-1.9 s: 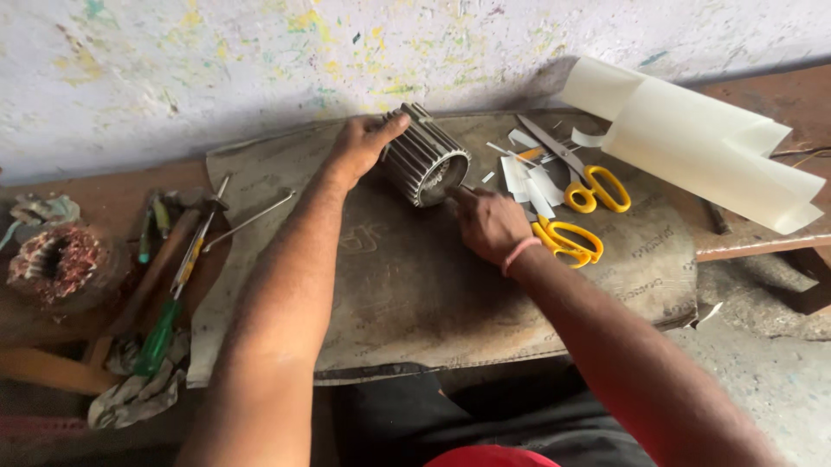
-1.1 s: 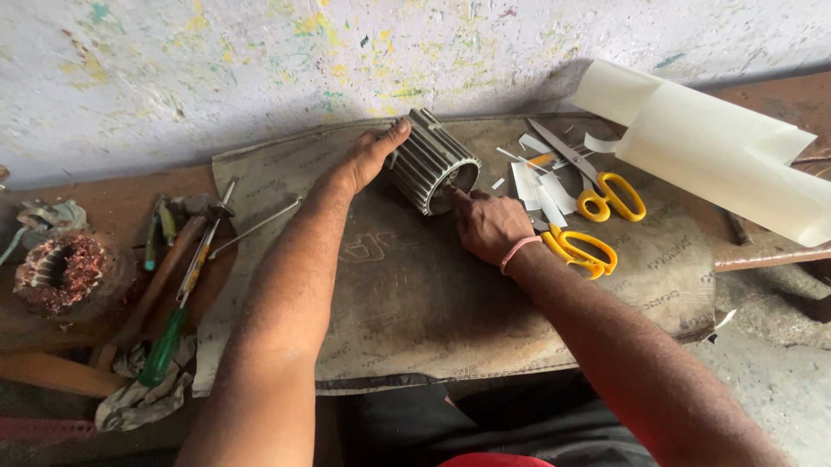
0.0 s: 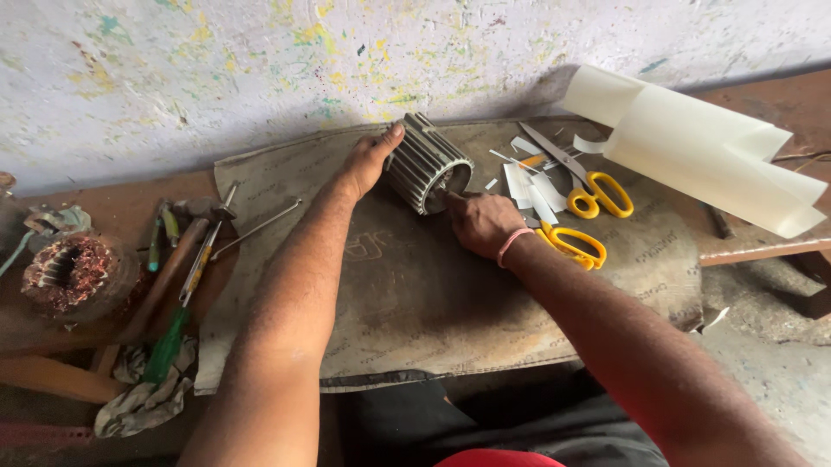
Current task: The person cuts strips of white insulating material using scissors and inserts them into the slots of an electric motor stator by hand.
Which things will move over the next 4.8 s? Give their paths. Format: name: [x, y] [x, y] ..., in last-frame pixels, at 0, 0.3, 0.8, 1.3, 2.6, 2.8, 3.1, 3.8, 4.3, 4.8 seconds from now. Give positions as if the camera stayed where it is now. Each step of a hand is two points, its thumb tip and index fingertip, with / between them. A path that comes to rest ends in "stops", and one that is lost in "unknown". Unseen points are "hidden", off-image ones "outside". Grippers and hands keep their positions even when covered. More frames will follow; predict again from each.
ribbed metal motor stator: [426, 163] [426, 164] [435, 158] stops
left hand: [400, 128]/[403, 140] [403, 124]/[407, 131] [415, 116]/[402, 129] [416, 105]/[405, 118] [414, 107]/[405, 122] [415, 108]/[405, 123] [415, 107]/[406, 123] [420, 109]/[411, 120] [417, 109]/[420, 137] [417, 110]/[415, 127]
right hand: [453, 212]/[444, 195] [462, 207]/[447, 183] [487, 229]/[483, 218] [469, 204]/[482, 203] [446, 182]/[452, 179] [447, 178]/[456, 176] [452, 184]/[463, 179] [453, 190]/[451, 184] [452, 194]/[445, 182] [451, 198]/[444, 185]

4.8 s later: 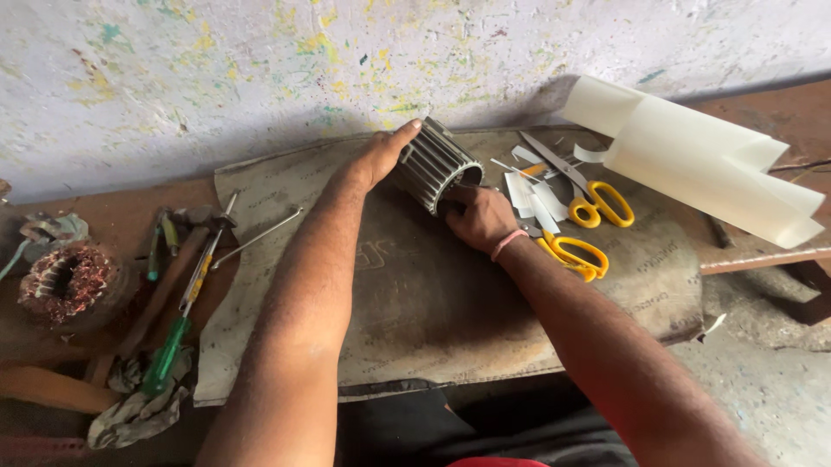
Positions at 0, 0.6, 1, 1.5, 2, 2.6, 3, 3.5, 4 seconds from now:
ribbed metal motor stator: [438, 165] [440, 165] [428, 154] [427, 152] [416, 149] [410, 157] stops
yellow-handled scissors: [545, 241] [538, 235] [541, 237] [541, 229] [593, 197] [592, 208] stops
white insulating strip: hidden hidden hidden hidden hidden [537, 183] [487, 251] [485, 253] [482, 264]
left hand: [416, 123]/[414, 139] [454, 203]/[400, 125] [427, 173]/[430, 105] [447, 158]/[423, 105] [427, 167]/[414, 140] [440, 226]/[436, 220] [476, 230]/[472, 215] [474, 241]/[487, 237] [479, 247]/[468, 186]
right hand: [449, 210]/[443, 197] [536, 248]/[546, 244] [539, 244]/[545, 244] [545, 242]/[555, 229] [574, 194]/[581, 182] [543, 179]/[547, 166] [493, 246]/[493, 225] [494, 230]/[501, 218] [487, 251]/[485, 239]

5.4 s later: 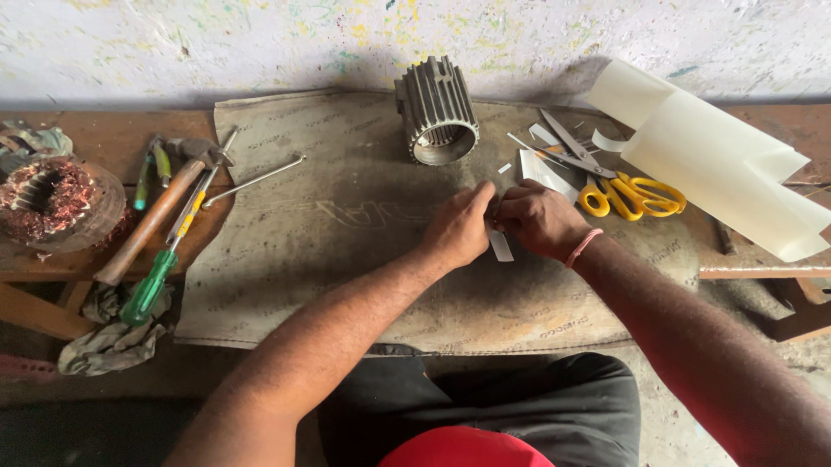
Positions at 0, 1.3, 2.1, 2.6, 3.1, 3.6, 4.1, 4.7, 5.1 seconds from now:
yellow-handled scissors: [618, 180] [616, 212] [591, 234] [592, 238] [581, 236] [580, 238] [585, 240] [616, 192] [621, 190]
white insulating strip: [497, 239] [500, 237] [505, 226] [505, 225] [496, 214] [494, 214] [502, 217] [504, 199] hidden
left hand: [488, 217]/[488, 195] [493, 237]/[487, 184] [493, 237]/[496, 168] [492, 237]/[490, 166] [483, 232]/[476, 160] [474, 219]/[500, 169] [485, 217]/[499, 182] [484, 204]/[486, 200] [435, 186]/[442, 168]
right hand: [504, 224]/[500, 222] [577, 152]/[574, 145] [511, 223]/[521, 222] [512, 215]/[521, 214] [518, 226]/[499, 211] [521, 232]/[492, 216] [524, 239]/[501, 227] [547, 187]/[544, 163] [480, 187]/[479, 186]

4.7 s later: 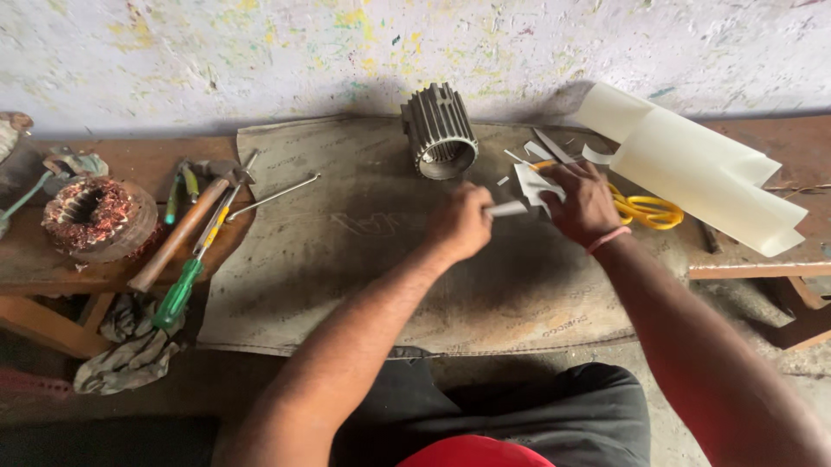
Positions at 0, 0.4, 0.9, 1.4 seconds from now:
left hand: [487, 214]/[488, 211] [442, 198]/[447, 182] [390, 180]/[392, 170] [391, 181]/[394, 174]
right hand: [544, 196]/[539, 175] [482, 197]/[481, 196] [451, 172]/[442, 156] [445, 164]/[449, 170]

